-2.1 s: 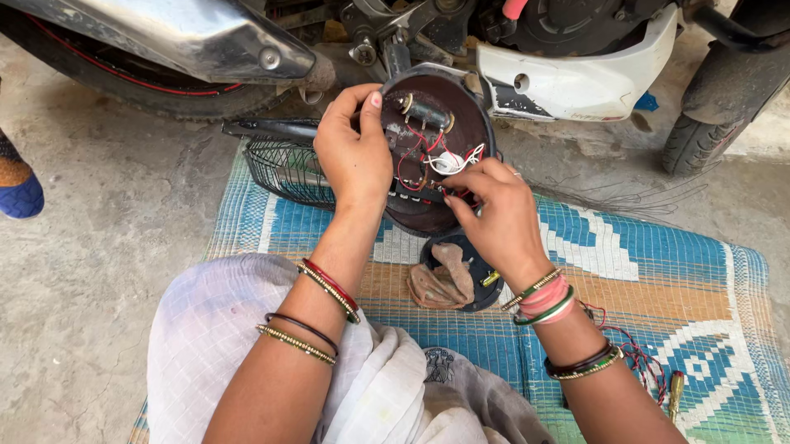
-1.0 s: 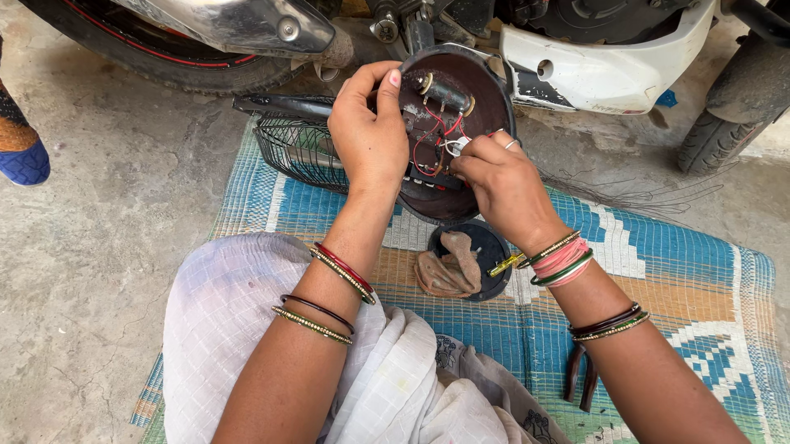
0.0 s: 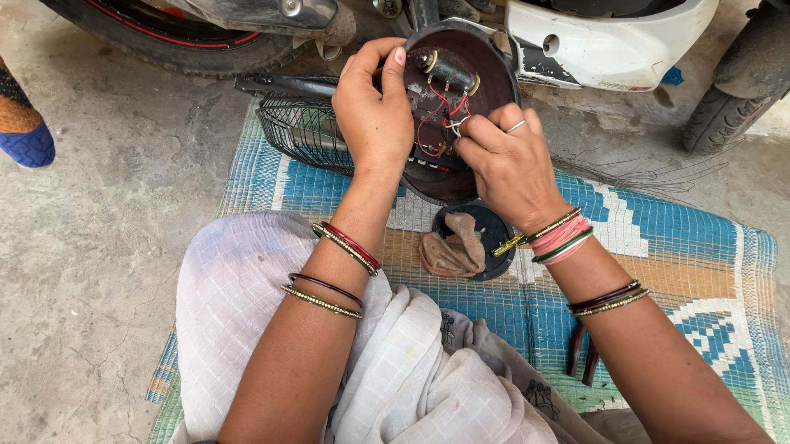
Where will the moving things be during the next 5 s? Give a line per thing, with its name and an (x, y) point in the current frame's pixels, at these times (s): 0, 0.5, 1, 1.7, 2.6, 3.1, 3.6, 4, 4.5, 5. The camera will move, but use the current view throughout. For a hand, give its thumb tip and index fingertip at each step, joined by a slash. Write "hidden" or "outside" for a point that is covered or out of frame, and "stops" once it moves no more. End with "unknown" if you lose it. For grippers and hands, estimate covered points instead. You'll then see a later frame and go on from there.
right hand: (469, 155)/(462, 149) (478, 149)/(476, 139) (465, 161)/(466, 150) (467, 160)/(466, 151) (469, 160)/(468, 155) (463, 158)/(464, 152) stops

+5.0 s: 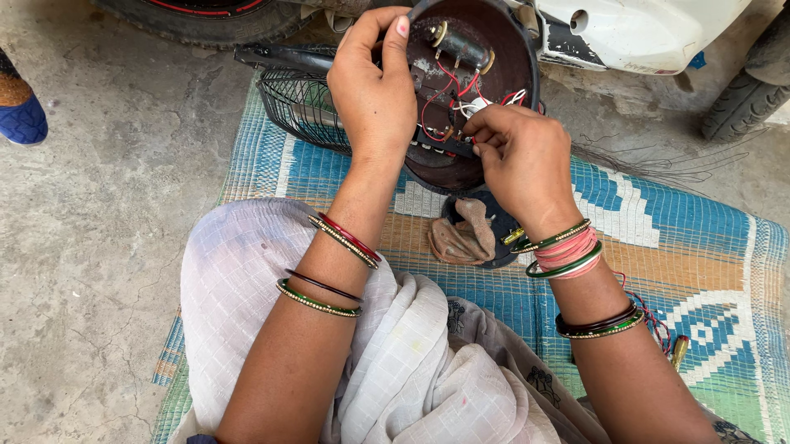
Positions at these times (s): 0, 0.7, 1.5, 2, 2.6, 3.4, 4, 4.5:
right hand: (481, 145)/(471, 130) (477, 149)/(466, 135) (478, 148)/(474, 147) (476, 146)/(478, 139) (477, 152)/(478, 135) (486, 151)/(480, 135) (484, 156)/(483, 149) (477, 146)/(468, 140)

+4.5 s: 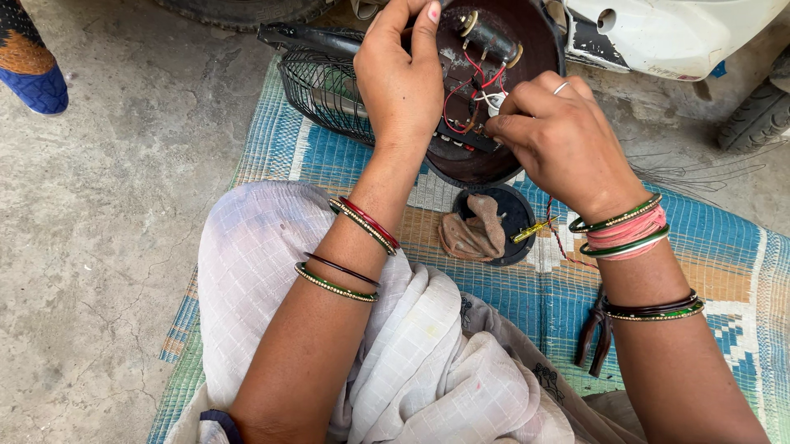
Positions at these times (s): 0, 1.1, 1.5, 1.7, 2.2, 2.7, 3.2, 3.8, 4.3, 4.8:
right hand: (502, 141)/(493, 134) (486, 127)/(489, 116) (487, 129)/(492, 124) (489, 136)/(491, 127) (488, 135)/(495, 122) (487, 138)/(489, 123) (489, 132)/(491, 129) (491, 148)/(491, 133) stops

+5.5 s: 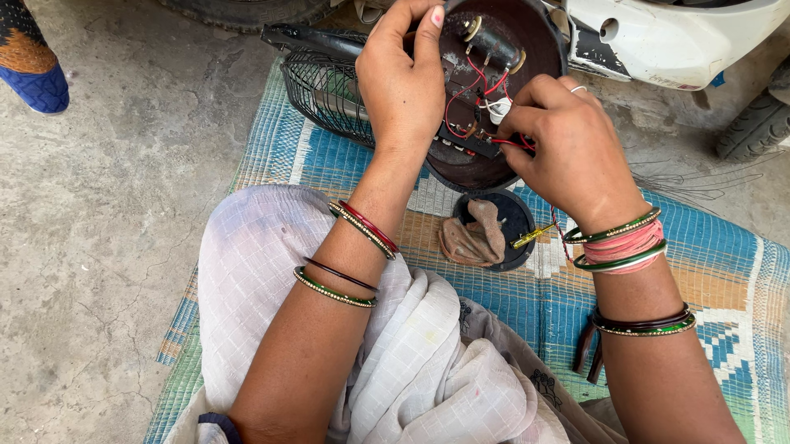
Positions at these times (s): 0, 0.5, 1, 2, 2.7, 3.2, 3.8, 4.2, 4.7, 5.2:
right hand: (510, 150)/(508, 138) (504, 152)/(503, 143) (500, 151)/(501, 140) (492, 136)/(502, 121) (499, 138)/(497, 105) (509, 157)/(505, 135) (503, 149)/(505, 138) (495, 141)/(497, 129) (493, 135)/(501, 124) (493, 130)/(501, 122)

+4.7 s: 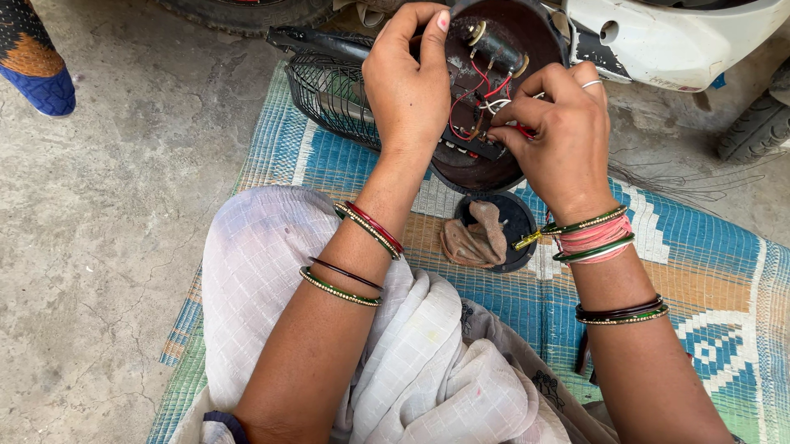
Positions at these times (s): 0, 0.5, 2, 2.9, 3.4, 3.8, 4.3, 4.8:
brown cloth rag: hidden hidden (471, 242) (530, 174) (497, 220) (561, 182) (525, 187) (468, 181)
right hand: (495, 136)/(502, 125) (494, 131)/(503, 123) (479, 228)/(487, 224) (546, 177)/(544, 152) (533, 198)/(521, 182) (592, 162)/(589, 146) (564, 156)/(569, 150) (485, 206)/(456, 163)

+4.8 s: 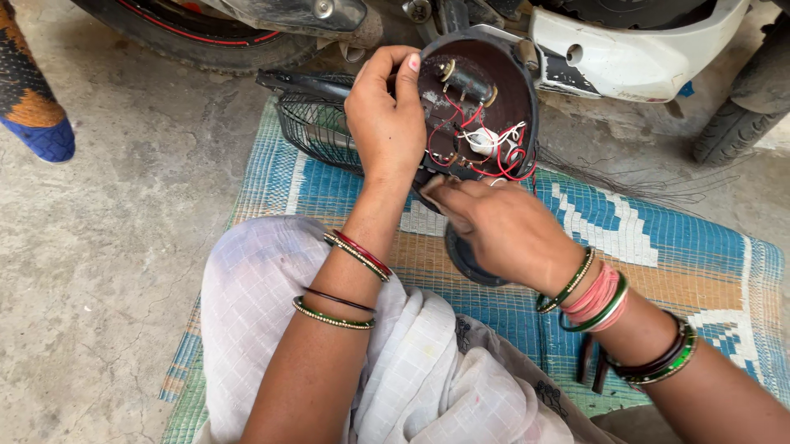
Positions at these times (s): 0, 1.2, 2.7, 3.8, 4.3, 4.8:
black table fan with open round base: (467, 120) (474, 123) (482, 122) (479, 134) stops
brown cloth rag: (447, 200) (496, 191) (457, 209) (575, 92) (529, 133) (480, 214)
left hand: (409, 53)/(410, 56) (418, 57)/(422, 60) (425, 62)/(427, 62) (431, 68)/(435, 69) stops
right hand: (464, 222)/(433, 183) (519, 210)/(498, 190) (451, 212)/(454, 193) (578, 124)/(586, 73) (539, 171)/(525, 146) (490, 219)/(483, 205)

